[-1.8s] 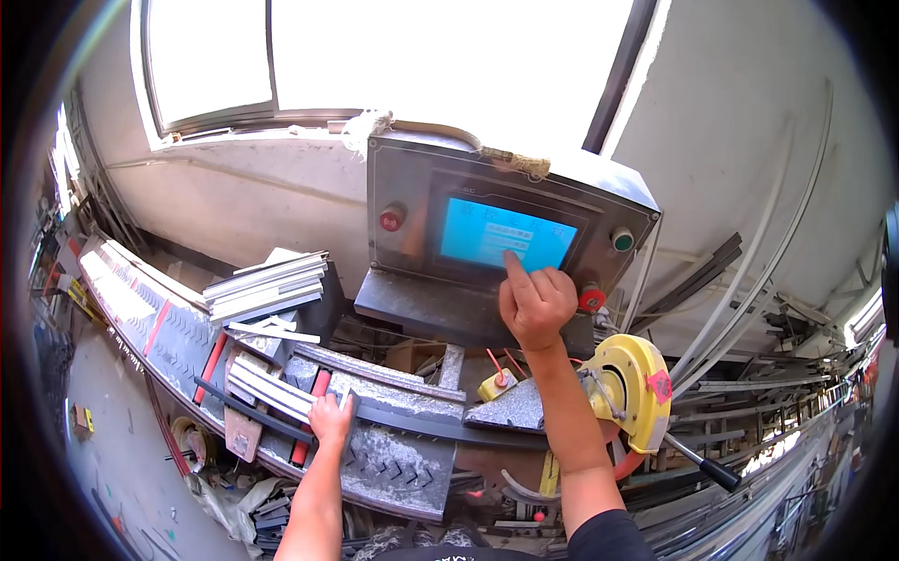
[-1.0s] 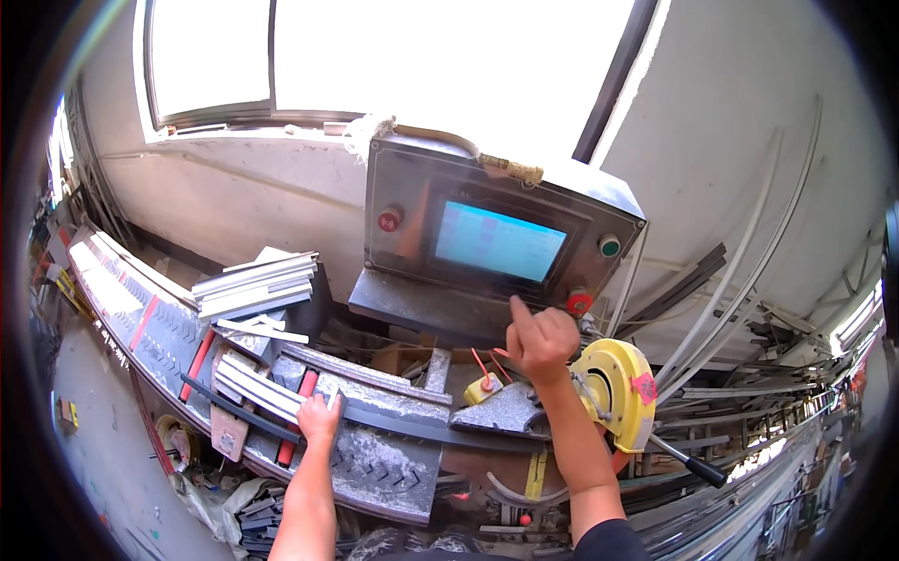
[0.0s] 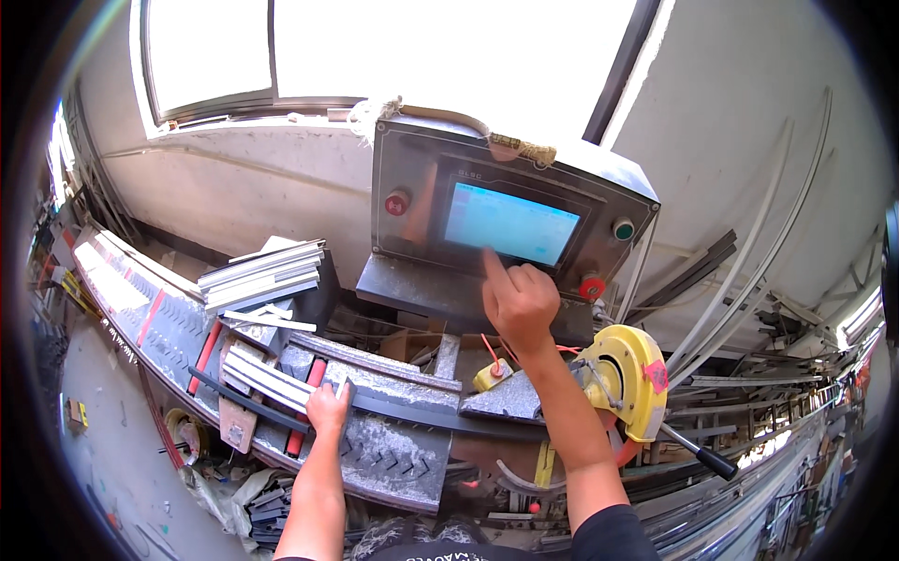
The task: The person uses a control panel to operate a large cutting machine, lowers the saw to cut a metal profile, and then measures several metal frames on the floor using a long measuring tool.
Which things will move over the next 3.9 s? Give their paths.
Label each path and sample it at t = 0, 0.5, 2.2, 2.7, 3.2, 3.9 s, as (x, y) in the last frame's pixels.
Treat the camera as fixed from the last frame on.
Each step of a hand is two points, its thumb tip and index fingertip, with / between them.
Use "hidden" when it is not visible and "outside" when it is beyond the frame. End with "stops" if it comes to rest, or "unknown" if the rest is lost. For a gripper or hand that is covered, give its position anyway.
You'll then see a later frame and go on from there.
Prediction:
right hand: (498, 277)/(492, 250) (502, 276)/(496, 242) (494, 264)/(502, 229) (497, 289)/(491, 264) (527, 289)/(524, 263) (533, 296)/(529, 278)

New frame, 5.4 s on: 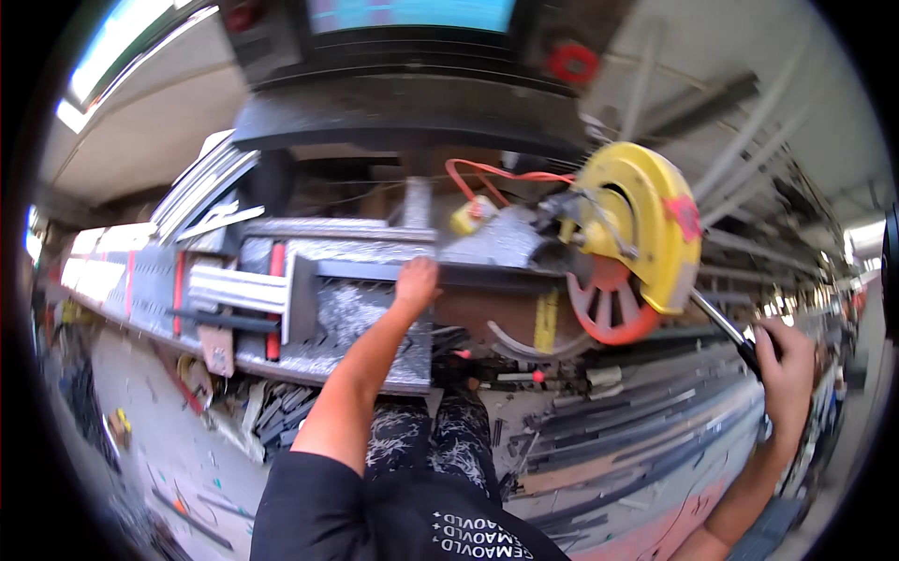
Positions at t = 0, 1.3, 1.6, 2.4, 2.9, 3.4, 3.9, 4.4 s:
yellow miter saw head with handle: (639, 231) (595, 292) (589, 293) (600, 286) (578, 296) (604, 289) (578, 296) (584, 296)
dark gray metal profile strip: (442, 276) (454, 271) (456, 272) (464, 274) (464, 271) (459, 271) (463, 269) (468, 267)
right hand: (761, 330)/(760, 322) (594, 433)/(599, 435) (581, 428)/(587, 432) (611, 432)/(618, 436) (565, 419)/(571, 424) (607, 435)/(615, 440) (571, 422)/(578, 429) (583, 431)/(590, 436)

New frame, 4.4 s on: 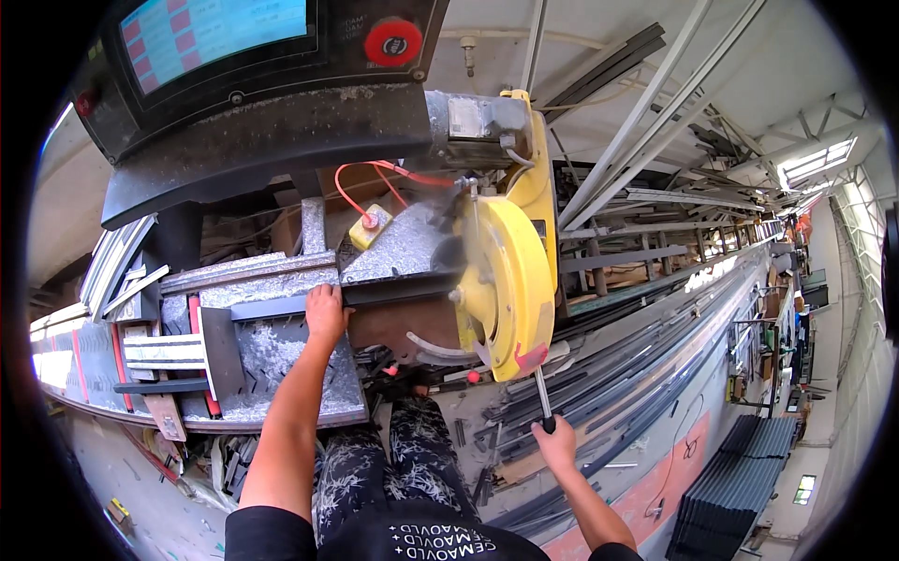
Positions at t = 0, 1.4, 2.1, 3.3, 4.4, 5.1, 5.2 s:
yellow miter saw head with handle: (508, 286) (530, 181) stops
dark gray metal profile strip: (351, 295) (389, 525) outside outside (295, 540) (312, 529) (312, 529)
left hand: (350, 311)/(338, 294) (400, 523)/(383, 521) outside outside (332, 551)/(323, 553) (354, 543)/(346, 545) (356, 543)/(348, 546)
right hand: (536, 424)/(545, 428) (656, 286)/(682, 256) outside outside (302, 20)/outside (255, 56)/outside (255, 55)/outside

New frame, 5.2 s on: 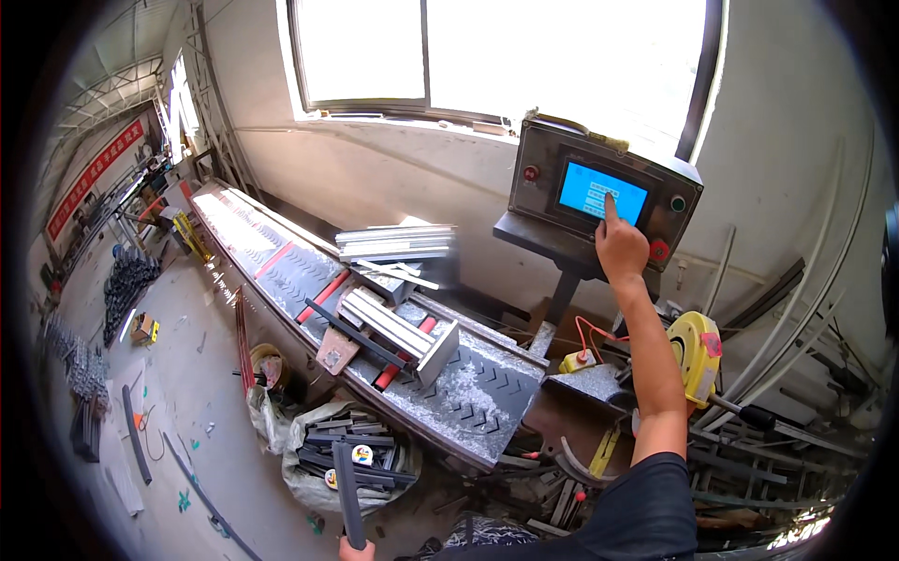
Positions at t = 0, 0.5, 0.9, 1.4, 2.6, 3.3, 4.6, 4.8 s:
dark gray metal profile strip: (350, 502) (351, 509) outside hidden hidden hidden hidden hidden
left hand: (368, 540)/(356, 537) (371, 549)/(358, 546) outside unknown
right hand: (606, 225)/(610, 196) (496, 298)/(487, 278) (324, 513)/(314, 506) (386, 521)/(389, 514) (183, 534)/(186, 532) unknown

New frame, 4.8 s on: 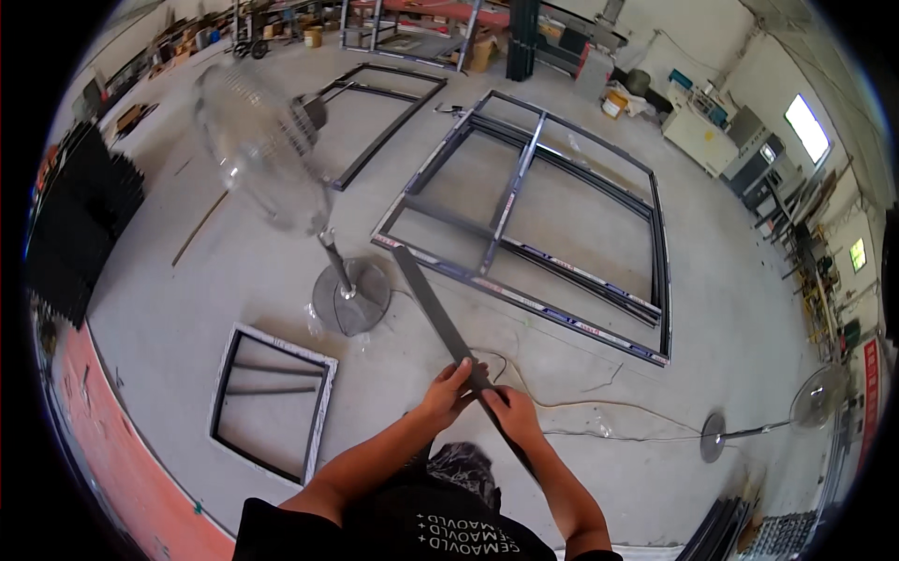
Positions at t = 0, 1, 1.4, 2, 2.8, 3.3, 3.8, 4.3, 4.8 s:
dark gray metal profile strip: (466, 365) (399, 168) (405, 195) (413, 229) stops
dark gray metal profile strip: hidden (507, 129) (446, 180) (442, 223) (440, 226) (446, 224) stops
left hand: (464, 363)/(474, 364) (416, 168)/(414, 169) (411, 187)/(409, 195) (419, 222)/(414, 228) (415, 227)/(414, 230) stops
right hand: (487, 396)/(490, 396) (531, 142)/(529, 140) (470, 199)/(468, 201) (472, 243)/(466, 246) (467, 246)/(461, 250) (463, 243)/(459, 248) (461, 244)/(457, 248) (466, 241)/(463, 246) (470, 242)/(468, 247)

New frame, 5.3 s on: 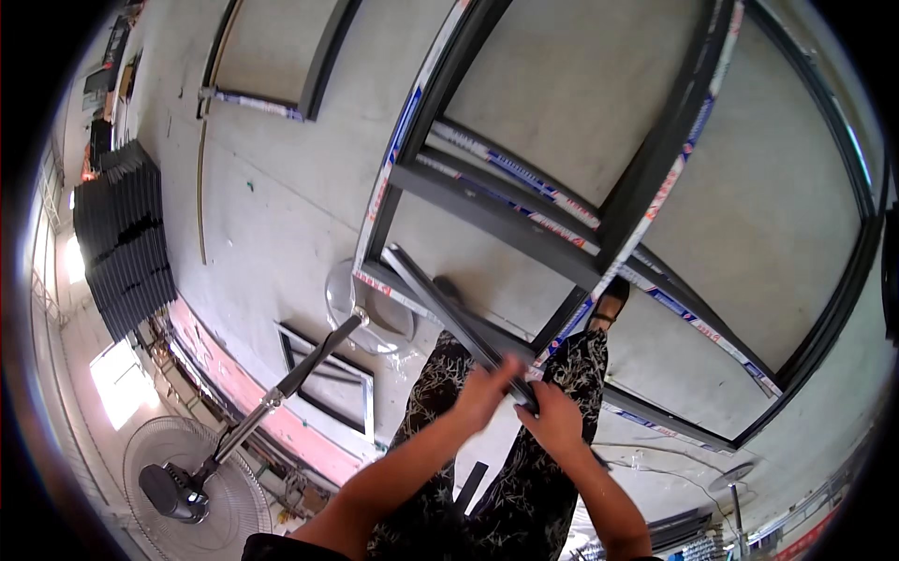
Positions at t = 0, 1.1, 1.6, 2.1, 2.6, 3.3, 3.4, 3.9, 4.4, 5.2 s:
dark gray metal profile strip: (471, 341) (792, 384) (857, 146) hidden hidden outside outside outside stops
right hand: (520, 412)/(536, 385) (770, 442)/(773, 432) (874, 191)/(870, 197) unknown

